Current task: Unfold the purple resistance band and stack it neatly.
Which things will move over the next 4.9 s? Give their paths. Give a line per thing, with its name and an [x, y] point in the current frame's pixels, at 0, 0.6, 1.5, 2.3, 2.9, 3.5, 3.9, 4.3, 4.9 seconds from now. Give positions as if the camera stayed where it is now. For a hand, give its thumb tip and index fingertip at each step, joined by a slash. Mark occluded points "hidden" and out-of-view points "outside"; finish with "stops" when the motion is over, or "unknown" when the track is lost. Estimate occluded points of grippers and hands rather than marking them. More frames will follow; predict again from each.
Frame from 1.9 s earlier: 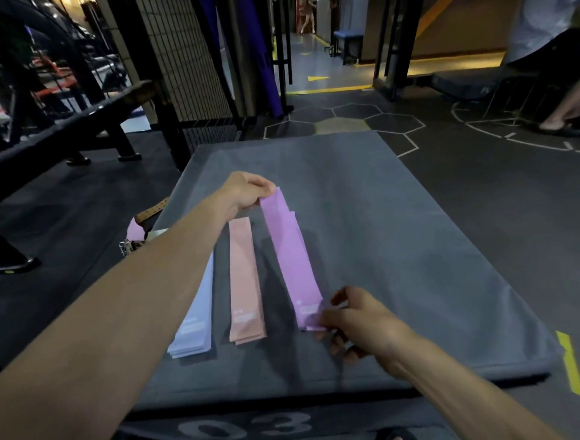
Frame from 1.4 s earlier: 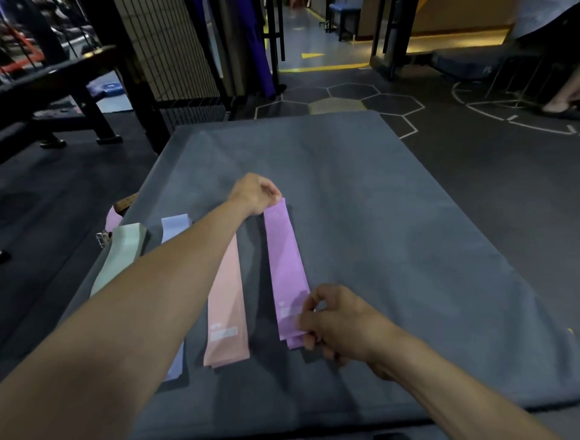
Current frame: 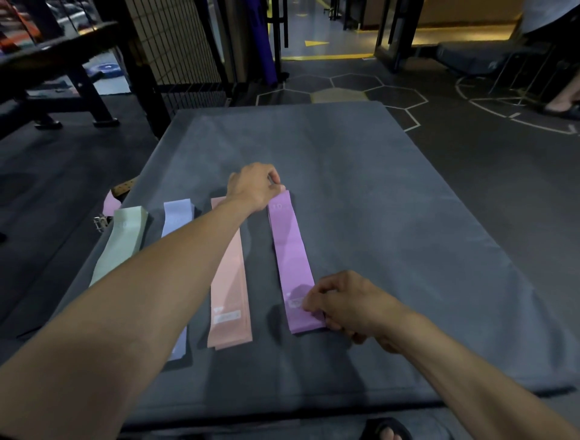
purple resistance bands: [293, 259] [290, 264] [288, 267] [287, 265] [284, 265] [283, 264] [281, 259] [295, 266] [357, 322]
left hand: [282, 186]/[277, 184] [284, 282]/[282, 280] [285, 318]/[294, 319] [294, 319]/[290, 317] [284, 307]/[286, 305] [286, 311]/[291, 300] [285, 294]/[287, 285] [289, 267]/[293, 259] [350, 373]/[354, 384]
right hand: [306, 304]/[311, 314] [326, 297]/[336, 303] [326, 319]/[312, 309] [322, 323]/[317, 316] [313, 312]/[314, 306] [314, 307]/[312, 305] [309, 293]/[305, 289] [318, 209]/[312, 201] [389, 164]/[380, 161]

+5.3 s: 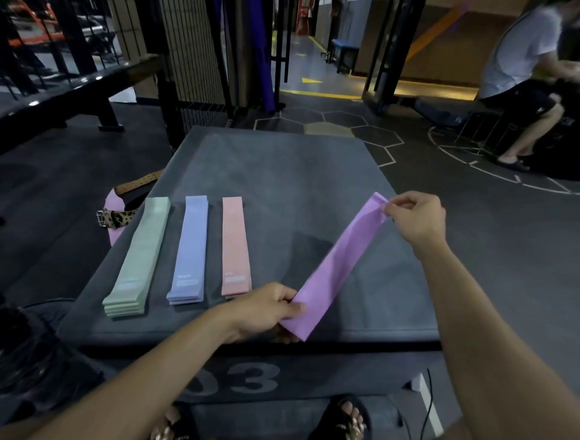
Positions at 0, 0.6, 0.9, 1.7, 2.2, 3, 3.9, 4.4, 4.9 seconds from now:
purple resistance bands: [339, 264] [342, 276] [340, 277] [298, 267] [279, 274] [279, 269] [302, 246] [298, 230] [289, 224]
left hand: [304, 307]/[305, 320] [290, 290]/[287, 297] [285, 273]/[287, 272] [290, 217]/[286, 215] [275, 220]/[285, 224] [273, 204]/[288, 227] [303, 251]/[306, 248] [313, 267]/[293, 255] [284, 237]/[266, 233]
right hand: [384, 206]/[386, 205] [396, 250]/[398, 251] [393, 251]/[398, 253] [299, 239]/[305, 242] [280, 249]/[287, 248] [280, 244]/[296, 247] [321, 206]/[322, 211] [312, 208]/[307, 213] [302, 206]/[303, 211]

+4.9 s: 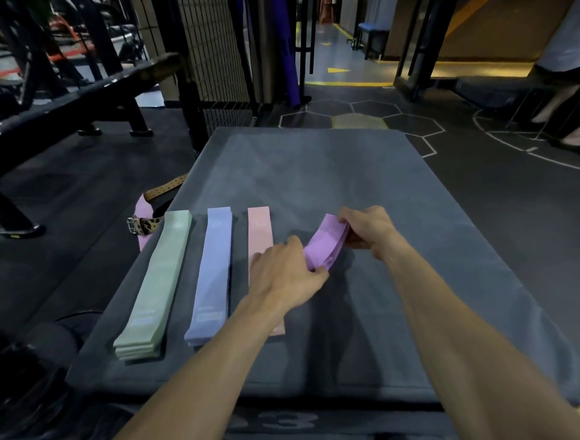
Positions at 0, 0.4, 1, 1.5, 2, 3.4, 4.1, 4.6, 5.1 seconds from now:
purple resistance bands: [326, 243] [330, 251] [334, 255] [331, 254] [332, 259] [321, 253] [326, 256] [326, 256] [311, 278]
left hand: [321, 263]/[299, 257] [331, 272]/[304, 265] [341, 280]/[313, 265] [339, 277]/[312, 265] [318, 271]/[320, 266] [328, 281]/[324, 267] [308, 245]/[317, 247] [309, 244]/[316, 234] [280, 254]/[290, 249]
right hand: [340, 220]/[342, 225] [336, 227]/[342, 234] [340, 227]/[336, 234] [341, 229]/[336, 234] [340, 229]/[338, 231] [325, 224]/[317, 225] [340, 231]/[337, 231] [337, 230]/[334, 226] [308, 219]/[302, 212]

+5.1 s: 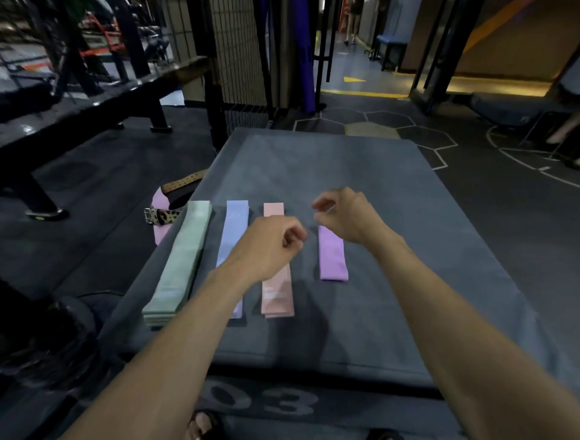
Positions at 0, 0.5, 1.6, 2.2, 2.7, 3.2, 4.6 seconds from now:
pink resistance bands: [276, 272] [268, 262] [269, 258] [268, 256] [265, 247] [262, 246] [290, 276]
left hand: [294, 243]/[304, 239] [277, 308]/[278, 292] [273, 308]/[272, 307] [273, 294]/[274, 291] [262, 282]/[267, 273] [273, 259]/[263, 222] [285, 288]/[272, 261]
right hand: [321, 214]/[316, 208] [292, 303]/[290, 289] [286, 311]/[286, 306] [281, 301]/[289, 298] [276, 282]/[278, 276] [276, 233]/[285, 232] [305, 242]/[305, 240]

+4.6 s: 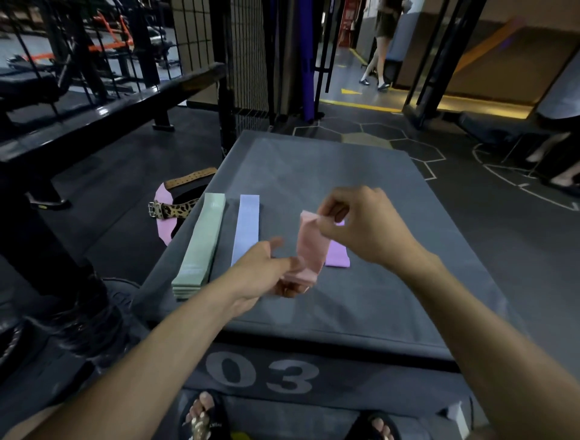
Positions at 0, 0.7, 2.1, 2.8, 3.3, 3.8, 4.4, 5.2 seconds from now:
pink resistance bands: [311, 249] [295, 291] [288, 283] [295, 282] [297, 276] [290, 284] [302, 277] [310, 269]
left hand: [303, 263]/[288, 243] [291, 261]/[301, 260] [278, 267]/[297, 246] [291, 271]/[298, 250] [287, 269]/[295, 253] [287, 263]/[291, 247] [291, 269]/[293, 244] [289, 271]/[297, 245]
right hand: [323, 223]/[324, 221] [306, 263]/[309, 261] [304, 276]/[309, 272] [298, 258]/[311, 266] [306, 251]/[317, 256] [294, 273]/[302, 268] [302, 246]/[315, 258] [322, 245]/[323, 243]

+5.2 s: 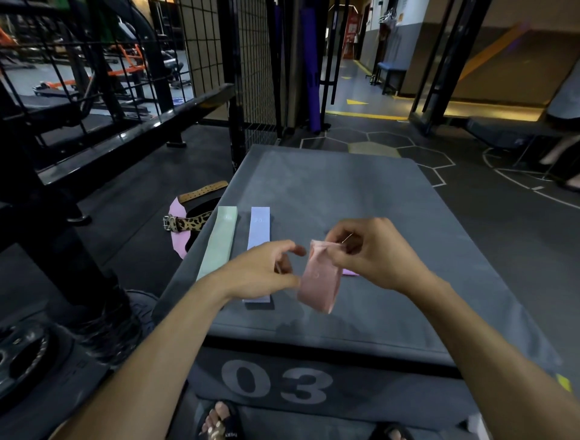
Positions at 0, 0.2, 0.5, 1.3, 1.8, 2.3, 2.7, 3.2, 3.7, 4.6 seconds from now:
pink resistance bands: [321, 277] [317, 261] [319, 244] [312, 234] [306, 243] stops
left hand: [300, 279]/[308, 254] [321, 293]/[319, 258] [331, 280]/[309, 241] [321, 255]/[294, 246] [320, 255]/[294, 218] [314, 258]/[308, 244] [310, 278]/[318, 258] [313, 266]/[311, 250] [318, 259]/[298, 240] [327, 259]/[304, 247]
right hand: [331, 254]/[332, 252] [331, 236]/[331, 236] [338, 221]/[337, 227] [317, 215]/[316, 216] [307, 223]/[302, 227] [307, 222]/[302, 225] [306, 221]/[300, 226] [304, 225]/[302, 227] stops

